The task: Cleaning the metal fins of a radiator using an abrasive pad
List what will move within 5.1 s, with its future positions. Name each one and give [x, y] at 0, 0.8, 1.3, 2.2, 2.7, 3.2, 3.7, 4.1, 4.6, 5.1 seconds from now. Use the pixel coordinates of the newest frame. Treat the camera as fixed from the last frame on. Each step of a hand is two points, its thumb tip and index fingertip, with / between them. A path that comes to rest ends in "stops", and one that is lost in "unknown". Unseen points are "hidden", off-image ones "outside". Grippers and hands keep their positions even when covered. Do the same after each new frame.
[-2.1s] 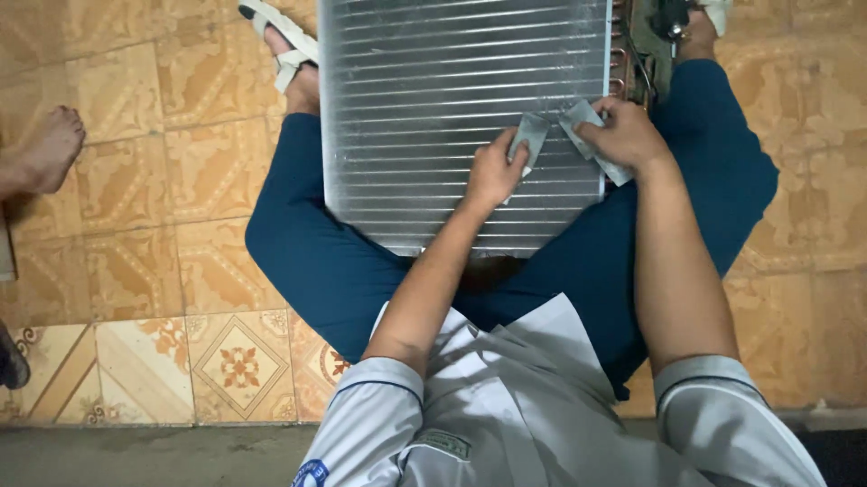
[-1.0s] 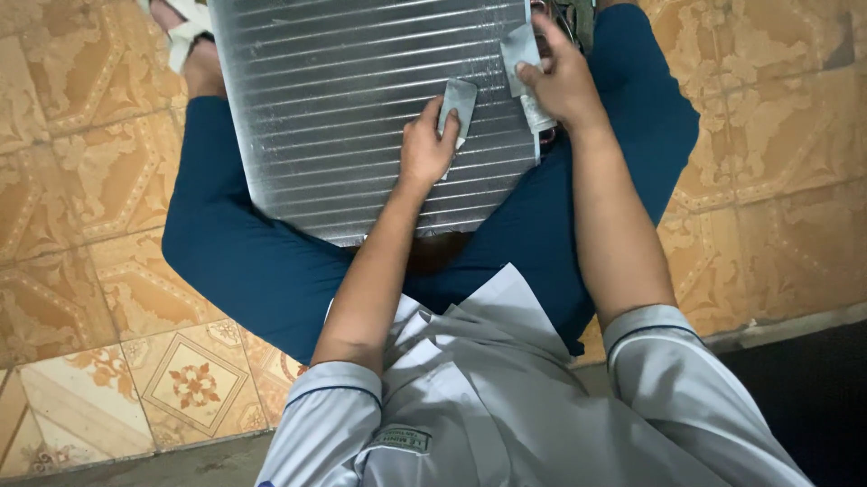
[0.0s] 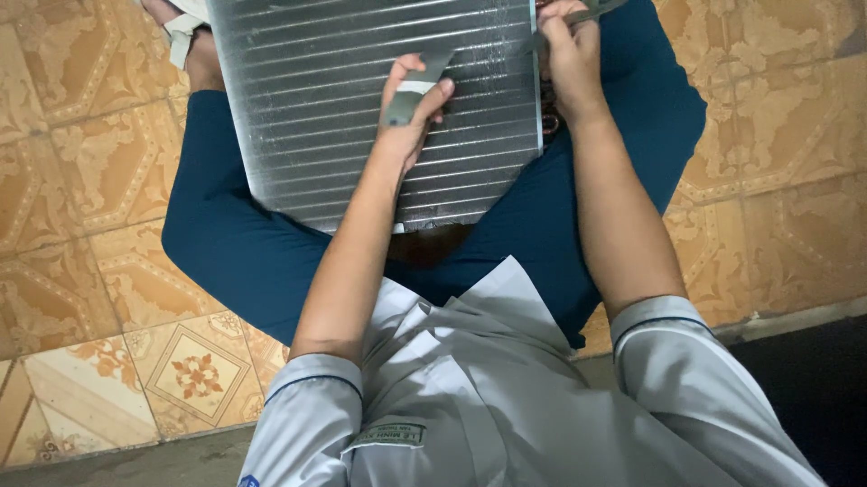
gray metal strip with white band: [417, 85] [421, 78] [447, 76] [448, 82] [450, 81] [448, 84] [451, 86] [452, 87] [440, 80] [451, 91]
plain gray metal strip: [576, 18] [536, 40] [529, 43] [519, 43] [520, 41] [515, 42] [513, 44] [519, 42] [548, 24] [520, 40]
left hand: [449, 89]/[425, 71] [426, 64]/[435, 43] [464, 77]/[467, 76] [463, 80]/[467, 95] [464, 79]/[469, 98] [463, 81]/[469, 79] [469, 84]/[469, 92] [468, 82]/[469, 100] [451, 75]/[464, 106] [465, 87]/[467, 95]
right hand: [549, 21]/[546, 21] [504, 56]/[503, 24] [504, 62]/[497, 24] [499, 66]/[492, 31] [500, 66]/[492, 29] [499, 65]/[492, 29] [496, 69]/[489, 63] [496, 68]/[494, 63] [520, 43]/[512, 38] [498, 67]/[495, 53]

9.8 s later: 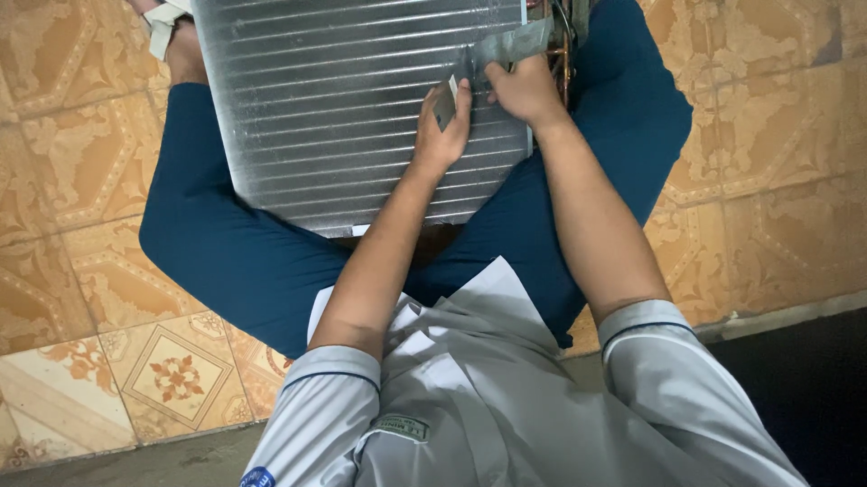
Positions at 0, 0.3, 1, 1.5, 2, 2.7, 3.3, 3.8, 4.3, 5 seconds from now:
plain gray metal strip: [511, 45] [515, 44] [540, 34] [522, 41] [522, 39] [522, 39] [511, 43] [521, 41] stops
right hand: [493, 69]/[487, 67] [494, 71]/[488, 59] [511, 53]/[510, 42] [501, 66]/[497, 59] [501, 62]/[498, 62] [501, 63]/[498, 55] [497, 65]/[495, 73] [499, 63]/[498, 48] [502, 56]/[501, 48] [506, 62]/[504, 55]

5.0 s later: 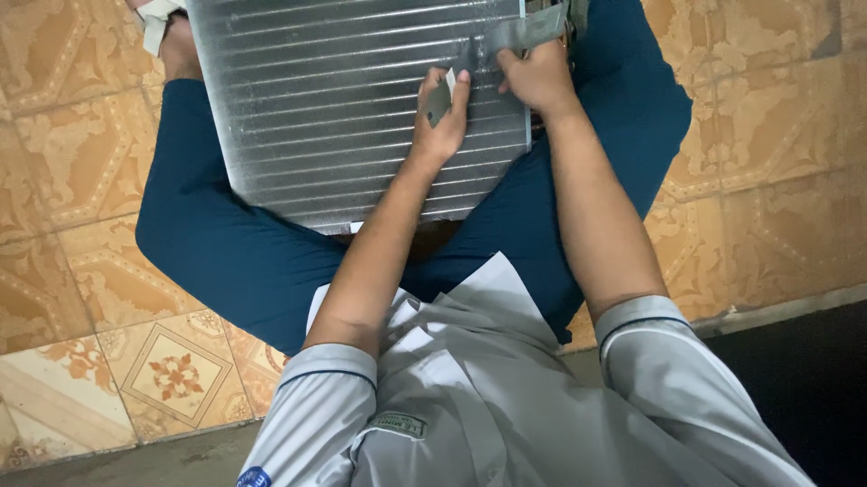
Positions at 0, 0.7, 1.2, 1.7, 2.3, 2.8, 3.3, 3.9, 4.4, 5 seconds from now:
gray metal strip with white band: [448, 85] [459, 84] [458, 83] [456, 79] [455, 79] [458, 77] [458, 79] [460, 73] [408, 64] [436, 107]
plain gray metal strip: [526, 31] [521, 32] [520, 33] [519, 32] [519, 34] [519, 33] [522, 34] [525, 38] [544, 20] [518, 42]
left hand: [462, 76]/[459, 87] [473, 79]/[466, 93] [472, 78]/[468, 91] [469, 75]/[466, 89] [470, 77]/[466, 85] [470, 76]/[468, 91] [472, 79]/[471, 87] [475, 73]/[467, 81] [423, 60]/[433, 64] [451, 101]/[446, 77]
right hand: [504, 56]/[503, 49] [502, 56]/[500, 52] [500, 57]/[499, 56] [501, 58]/[497, 58] [501, 60]/[498, 63] [500, 59]/[498, 64] [500, 61]/[498, 55] [500, 62]/[496, 45] [516, 40]/[515, 27] [497, 64]/[485, 31]

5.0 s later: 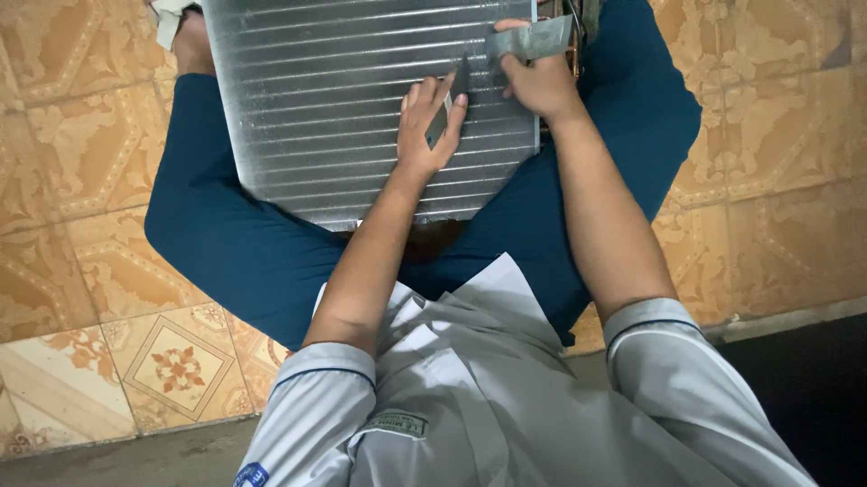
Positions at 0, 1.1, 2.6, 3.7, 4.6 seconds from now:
left hand: [462, 98]/[457, 74] [467, 102]/[457, 98] [458, 91]/[448, 94] stops
right hand: [508, 62]/[497, 29] [506, 59]/[502, 49] [497, 72]/[485, 52] [497, 71]/[489, 49] [495, 66]/[487, 41]

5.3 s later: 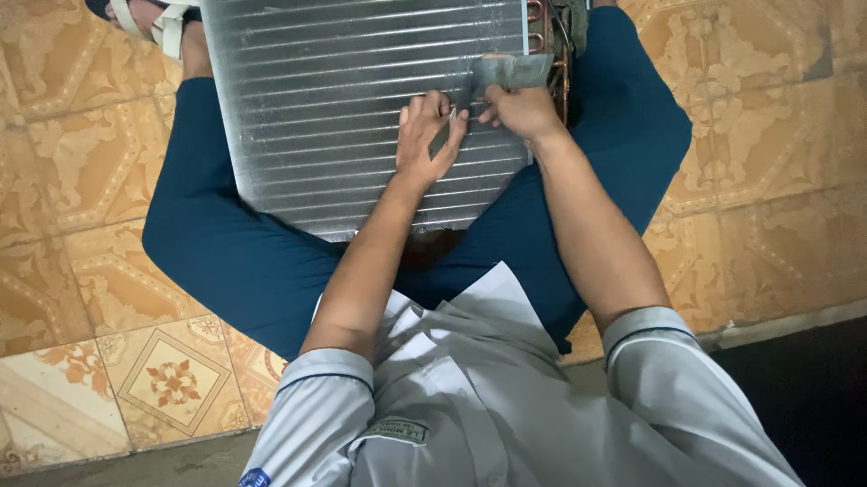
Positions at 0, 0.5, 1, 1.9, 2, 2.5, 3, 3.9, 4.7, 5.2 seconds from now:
gray metal strip with white band: [450, 122] [440, 117] [449, 115] [451, 107] [451, 107] [451, 109] [448, 110] [452, 109] [448, 103] [357, 110]
plain gray metal strip: [512, 72] [540, 52] [525, 59] [519, 62] [519, 62] [517, 62] [520, 59] [517, 63] [514, 62] [521, 71]
left hand: [465, 114]/[450, 121] [453, 106]/[450, 83] [463, 111]/[448, 108] [465, 104]/[447, 105] [465, 104]/[447, 106] [464, 104]/[449, 105] [459, 104]/[445, 105] [467, 103]/[450, 104] [462, 99]/[445, 99] [366, 84]/[400, 96]
right hand: [492, 93]/[485, 83] [512, 67]/[516, 31] [504, 81]/[499, 49] [499, 81]/[492, 50] [499, 82]/[492, 48] [497, 80]/[490, 48] [498, 78]/[492, 43] [495, 81]/[491, 47] [495, 82]/[488, 88] [498, 90]/[489, 96]

